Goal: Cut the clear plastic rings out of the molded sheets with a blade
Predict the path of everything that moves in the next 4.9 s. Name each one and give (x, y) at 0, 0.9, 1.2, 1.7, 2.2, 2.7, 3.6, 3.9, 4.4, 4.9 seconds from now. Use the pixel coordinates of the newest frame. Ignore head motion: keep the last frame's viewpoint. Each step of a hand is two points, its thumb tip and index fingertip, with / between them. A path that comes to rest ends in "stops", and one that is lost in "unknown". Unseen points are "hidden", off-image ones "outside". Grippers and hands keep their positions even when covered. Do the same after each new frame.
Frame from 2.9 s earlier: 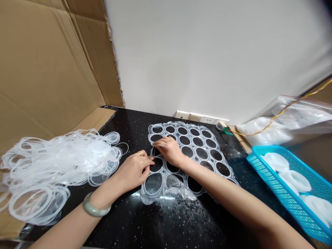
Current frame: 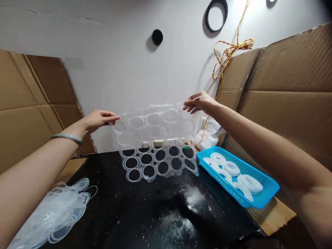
clear molded ring sheet: (157, 142) (156, 176) (154, 177) (151, 177) (148, 177) (150, 177) (148, 178) (148, 178) (148, 177) (144, 179)
slim white blade: (195, 100) (210, 206) (213, 197) (139, 190) (136, 196) (141, 222) (136, 197) (136, 199) (136, 213) (140, 145)
left hand: (121, 118)/(119, 120) (110, 232)/(125, 230) (121, 237)/(130, 215) (126, 247)/(132, 223) (126, 248)/(132, 223) (125, 248)/(131, 225) (126, 248)/(131, 222) (127, 247)/(132, 222) outside/(131, 225) (124, 246)/(131, 222)
right hand: (181, 103)/(186, 104) (197, 202)/(196, 202) (194, 189)/(189, 188) (125, 205)/(126, 208) (124, 207)/(125, 210) (128, 219)/(123, 216) (123, 206)/(123, 212) (122, 209)/(122, 213) (125, 209)/(121, 211) (130, 151)/(130, 153)

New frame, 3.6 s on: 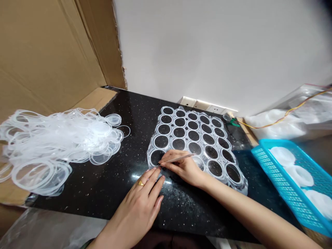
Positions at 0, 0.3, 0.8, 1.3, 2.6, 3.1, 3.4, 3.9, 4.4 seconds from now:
slim white blade: (177, 159) (179, 162) (174, 174) (194, 96) (170, 156) (193, 92) (185, 116) (176, 122) (174, 122)
bunch of cut clear rings: hidden hidden hidden (175, 106) hidden (182, 99) (162, 141) hidden hidden
left hand: (159, 196)/(165, 178) (159, 196)/(166, 177) (160, 198)/(164, 179) (158, 195)/(166, 179) (161, 173)/(165, 158) (160, 171)/(166, 159) (161, 139)/(162, 121) (159, 139)/(160, 138) (161, 143)/(164, 141)
right hand: (163, 164)/(160, 167) (162, 166)/(159, 168) (163, 165)/(155, 163) (176, 99)/(174, 102) (162, 152)/(156, 150) (181, 95)/(179, 98) (168, 129)/(166, 132) (164, 129)/(163, 131) (163, 130)/(162, 131)

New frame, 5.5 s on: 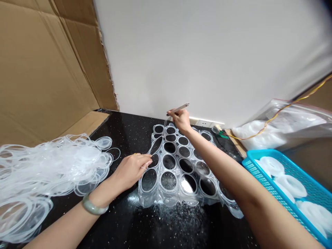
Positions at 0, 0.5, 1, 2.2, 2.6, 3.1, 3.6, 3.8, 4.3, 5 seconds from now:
slim white blade: (179, 109) (176, 129) (177, 132) (178, 138) (177, 136) (166, 132) (166, 133) (163, 139) (172, 116) (168, 121)
bunch of cut clear rings: hidden (156, 141) (153, 152) (151, 160) (151, 160) (151, 161) (151, 161) (151, 160) (150, 160) (153, 147)
left hand: (149, 162)/(154, 162) (156, 144)/(157, 135) (156, 149)/(159, 147) (153, 150)/(156, 150) (153, 151)/(156, 151) (153, 151)/(155, 151) (154, 151)/(156, 150) (154, 150)/(155, 151) (153, 150)/(155, 151) (154, 138)/(156, 141)
right hand: (168, 113)/(166, 115) (165, 135)/(166, 139) (165, 138)/(164, 138) (167, 141)/(167, 143) (166, 139)/(165, 141) (156, 138)/(155, 140) (156, 139)/(155, 141) (155, 141)/(154, 143) (166, 116)/(164, 118) (158, 126)/(159, 128)

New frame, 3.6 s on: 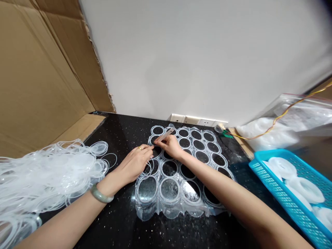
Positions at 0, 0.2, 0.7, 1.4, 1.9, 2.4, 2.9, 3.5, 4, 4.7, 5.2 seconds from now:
clear molded ring sheet: (186, 165) (186, 165) (184, 166) (185, 166) (184, 165) (185, 165) (184, 164) (190, 171) (194, 174) (189, 166) (192, 167)
slim white blade: (165, 136) (162, 142) (172, 116) (167, 122) (165, 124) (164, 125) (170, 115) (194, 131) (204, 177) (228, 179) (224, 181)
bunch of cut clear rings: (150, 167) (150, 165) (149, 165) (152, 151) (152, 152) (152, 152) (151, 151) (158, 142) (164, 197) (171, 185) (171, 182)
left hand: (152, 156)/(155, 155) (153, 155)/(154, 156) (152, 154)/(154, 156) (153, 142)/(155, 145) (153, 142)/(155, 142) (153, 142)/(155, 145) (152, 142)/(154, 147) (165, 145)/(166, 141) (160, 189)/(173, 185) (180, 187)/(180, 181) (178, 180)/(176, 181)
right hand: (155, 142)/(154, 144) (154, 144)/(153, 146) (165, 117)/(163, 119) (157, 128)/(158, 130) (155, 131)/(156, 133) (155, 132)/(154, 133) (164, 116)/(161, 117) (177, 138)/(177, 142) (183, 191)/(178, 188) (206, 180)/(200, 177) (205, 184)/(199, 182)

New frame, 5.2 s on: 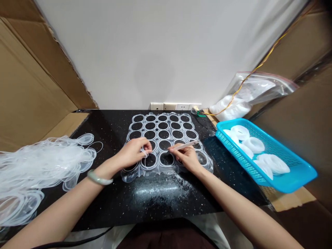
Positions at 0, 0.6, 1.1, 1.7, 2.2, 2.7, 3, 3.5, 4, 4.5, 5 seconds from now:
slim white blade: (185, 146) (169, 151) (163, 155) (162, 158) (159, 146) (158, 138) (157, 141) (157, 142) (155, 150) (167, 114) (156, 130)
bunch of cut clear rings: (146, 154) (125, 188) (140, 195) (141, 195) (138, 197) (139, 178) (140, 171) (141, 171) (141, 172) (138, 171) (141, 156)
left hand: (151, 151)/(151, 153) (132, 180)/(138, 174) (144, 188)/(150, 180) (146, 189)/(152, 180) (144, 191)/(151, 182) (144, 172)/(149, 168) (143, 167)/(149, 162) (143, 168)/(149, 161) (143, 167)/(149, 161) (142, 166)/(148, 163) (143, 151)/(149, 146)
right hand: (170, 150)/(169, 151) (156, 159)/(156, 160) (150, 164)/(150, 166) (149, 165)/(149, 167) (152, 144)/(147, 145) (148, 144)/(148, 146) (146, 148)/(147, 150) (147, 149)/(147, 151) (147, 151)/(144, 153) (160, 114)/(157, 115) (146, 135)/(148, 138)

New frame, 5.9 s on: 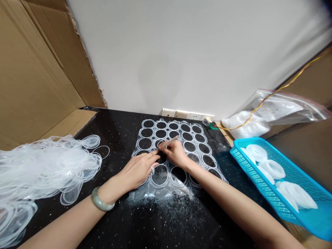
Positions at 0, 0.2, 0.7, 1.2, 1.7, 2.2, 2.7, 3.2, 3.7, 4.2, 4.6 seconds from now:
slim white blade: (169, 142) (166, 148) (161, 145) (177, 136) (177, 129) (171, 128) (171, 129) (170, 129) (166, 131) (193, 109) (208, 109)
bunch of cut clear rings: (153, 168) (154, 167) (151, 167) (149, 155) (145, 152) (153, 152) (154, 152) (154, 152) (154, 152) (154, 150) (153, 148)
left hand: (158, 163)/(163, 157) (157, 163)/(162, 156) (158, 162)/(161, 154) (155, 155)/(159, 147) (148, 148)/(153, 145) (157, 145)/(160, 148) (158, 144)/(161, 148) (158, 143)/(161, 148) (159, 143)/(159, 150) (157, 142)/(160, 145) (156, 141)/(159, 144)
right hand: (161, 147)/(158, 149) (160, 148)/(158, 150) (160, 146)/(158, 146) (161, 141)/(163, 143) (164, 135)/(165, 137) (161, 134)/(162, 135) (161, 134)/(161, 135) (161, 134)/(161, 135) (164, 130)/(160, 132) (182, 107)/(181, 109) (195, 102)/(192, 104)

